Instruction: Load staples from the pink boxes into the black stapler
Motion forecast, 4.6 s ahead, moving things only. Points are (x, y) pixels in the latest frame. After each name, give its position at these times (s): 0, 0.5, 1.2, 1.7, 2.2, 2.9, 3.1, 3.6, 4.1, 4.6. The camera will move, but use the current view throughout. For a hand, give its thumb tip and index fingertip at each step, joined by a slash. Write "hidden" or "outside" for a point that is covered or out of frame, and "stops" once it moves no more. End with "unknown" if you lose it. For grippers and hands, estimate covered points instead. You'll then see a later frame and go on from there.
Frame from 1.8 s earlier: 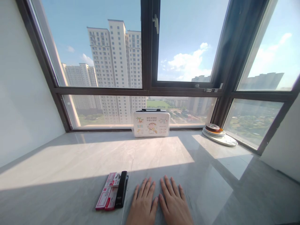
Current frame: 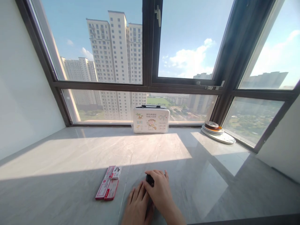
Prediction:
black stapler: (150, 181) (157, 173) (156, 173) (156, 173) (156, 173) (156, 173) (156, 173) (157, 179) (158, 179) (158, 181)
pink staple box: (112, 189) (112, 189) (148, 203) (161, 190) (150, 191) (160, 194) (160, 194) (157, 195) stops
strip of silver staples: hidden hidden hidden (155, 192) (157, 191) (158, 190) (163, 188) (151, 180) (148, 182) hidden
left hand: (150, 204)/(153, 187) (142, 191)/(144, 177) (146, 208)/(148, 201) (146, 198)/(149, 181) (147, 199)/(149, 182) (151, 192)/(151, 191) (143, 182)/(141, 175) (148, 188)/(146, 183) stops
right hand: (148, 183)/(144, 174) (177, 163)/(170, 160) (158, 189)/(159, 199) (170, 182)/(173, 186) (158, 188)/(154, 191) (166, 201)/(164, 190) (162, 196)/(161, 186) (152, 180)/(150, 181) (153, 186)/(153, 185) (165, 170)/(165, 170)

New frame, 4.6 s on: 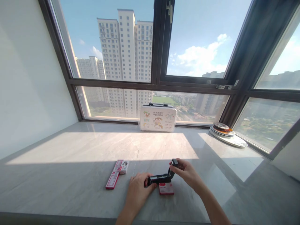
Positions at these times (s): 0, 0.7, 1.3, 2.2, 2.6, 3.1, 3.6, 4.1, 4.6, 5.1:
black stapler: (165, 177) (172, 176) (167, 184) (162, 183) stops
pink staple box: (166, 189) (166, 189) (155, 189) (156, 195) stops
pink staple box: (112, 180) (112, 180) (112, 180) (132, 188) (156, 189) (156, 190) (156, 190) (156, 190) (156, 190) (156, 194)
pink staple box: (118, 166) (118, 166) (118, 166) (118, 166) (118, 166) (118, 166) (144, 185) (156, 186) stops
small white staple box: (124, 167) (124, 167) (124, 167) (124, 167) (124, 167) (124, 167) (124, 167) (124, 167) (126, 165) (151, 172)
left hand: (155, 184)/(154, 178) (156, 193)/(168, 180) (152, 202)/(154, 181) (130, 196)/(130, 186) (157, 205)/(157, 178) (116, 172)/(119, 164) (145, 194)/(145, 176) (161, 205)/(159, 176) (133, 168)/(129, 171) (152, 168)/(148, 181)
right hand: (173, 166)/(172, 167) (167, 170)/(169, 170) (168, 181)/(163, 179) (165, 182)/(165, 175) (163, 183)/(162, 181) (164, 183)/(163, 178) (163, 183)/(162, 179) (163, 183)/(162, 179) (165, 194)/(169, 177) (160, 202)/(159, 180)

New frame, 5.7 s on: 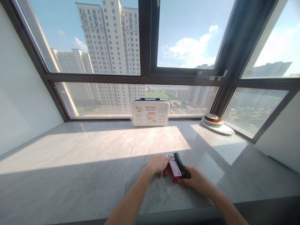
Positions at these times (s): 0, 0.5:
black stapler: (180, 165) (200, 165)
pink staple box: (174, 177) (195, 176)
pink staple box: (174, 174) (194, 173)
pink staple box: (175, 169) (194, 168)
right hand: (179, 181)/(178, 174) (201, 181)/(197, 169)

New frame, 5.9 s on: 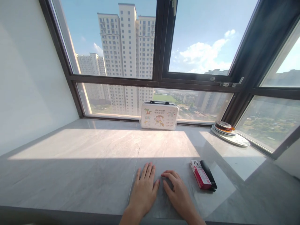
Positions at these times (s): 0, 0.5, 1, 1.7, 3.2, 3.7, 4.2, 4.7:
black stapler: (209, 175) (208, 175) (169, 170) (167, 176) (164, 171) (164, 172) (168, 172) (167, 172)
pink staple box: (202, 184) (202, 184) (163, 182) (149, 176) (156, 185) (152, 185) (152, 187) (160, 186)
pink staple box: (202, 181) (202, 182) (163, 180) (141, 172) (129, 164) stops
pink staple box: (203, 176) (203, 177) (162, 172) (141, 166) (117, 175) stops
small white staple box: (195, 165) (195, 165) (161, 162) (153, 158) stops
left hand: (158, 181)/(157, 168) (157, 182)/(158, 168) (152, 175)/(154, 166) (143, 168)/(139, 160) (160, 193)/(158, 176) (151, 192)/(151, 176) (150, 194)/(149, 185) (149, 193)/(151, 180)
right hand: (166, 181)/(161, 177) (209, 169)/(207, 168) (169, 166)/(167, 168) (168, 172)/(165, 173) (166, 172)/(162, 164) (179, 162)/(174, 159) (159, 183)/(162, 192) (167, 176)/(165, 176)

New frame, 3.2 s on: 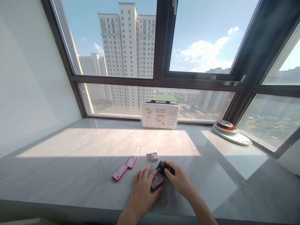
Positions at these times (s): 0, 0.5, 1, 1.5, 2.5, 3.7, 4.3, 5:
black stapler: (165, 168) (165, 169) (169, 169) (168, 169) (166, 169) (161, 169) (159, 167) (160, 167)
pink staple box: (157, 181) (153, 181) (153, 184) (161, 183) (145, 184) (159, 183) (147, 182) hidden
pink staple box: (120, 173) (120, 173) (120, 173) (120, 173) (120, 173) (120, 173) (120, 173) (127, 174)
left hand: (161, 190)/(159, 173) (152, 188)/(153, 173) (152, 190)/(151, 182) (151, 189)/(152, 177) (149, 187)/(148, 180) (154, 177)/(157, 177) (148, 184)/(146, 183) (133, 175)/(133, 158)
right hand: (167, 169)/(163, 162) (180, 159)/(175, 157) (160, 180)/(163, 189) (168, 173)/(166, 173) (154, 185)/(151, 186) (164, 163)/(166, 162) (159, 169)/(162, 166) (161, 169)/(163, 166)

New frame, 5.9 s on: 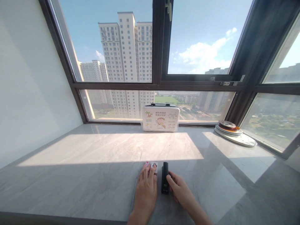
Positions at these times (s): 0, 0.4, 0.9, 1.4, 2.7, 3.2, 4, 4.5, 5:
black stapler: (165, 178) (131, 181) (130, 180) (131, 180) stops
pink staple box: (147, 164) (121, 168) (121, 168) (121, 168) (121, 168) (121, 167) (121, 170) stops
small white staple box: (154, 167) (127, 170) stops
left hand: (155, 177)/(157, 166) (125, 180)/(130, 170) (123, 180)/(128, 169) (122, 181)/(127, 170) (122, 181)/(127, 170) (122, 181)/(126, 170) (119, 185)/(122, 168) stops
right hand: (166, 175)/(163, 173) (132, 179)/(129, 174) (130, 178)/(128, 171) (131, 178)/(128, 174) (131, 179)/(129, 179) (132, 178)/(129, 178) (182, 178)/(179, 172) (178, 182)/(175, 176) (178, 183)/(175, 178)

